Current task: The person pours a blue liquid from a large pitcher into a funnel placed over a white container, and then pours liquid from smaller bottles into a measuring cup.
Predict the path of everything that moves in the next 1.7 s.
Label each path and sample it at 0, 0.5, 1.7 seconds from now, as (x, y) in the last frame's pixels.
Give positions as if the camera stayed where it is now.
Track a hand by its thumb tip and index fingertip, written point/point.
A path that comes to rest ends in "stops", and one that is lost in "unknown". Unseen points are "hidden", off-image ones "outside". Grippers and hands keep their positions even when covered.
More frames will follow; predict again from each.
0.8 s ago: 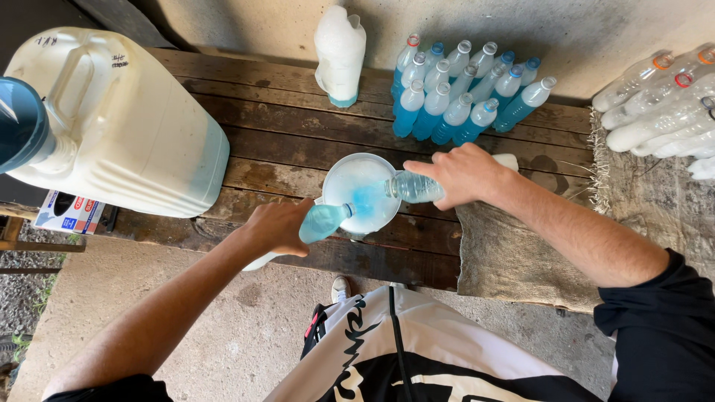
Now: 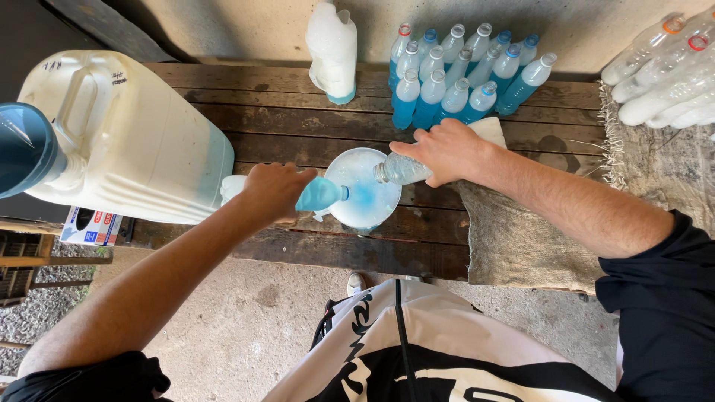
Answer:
clear plastic bottle with blue liquid: (284, 192) (289, 177) (299, 148)
left hand: (293, 217)/(311, 178) (291, 196)/(312, 168) (294, 167)/(328, 146)

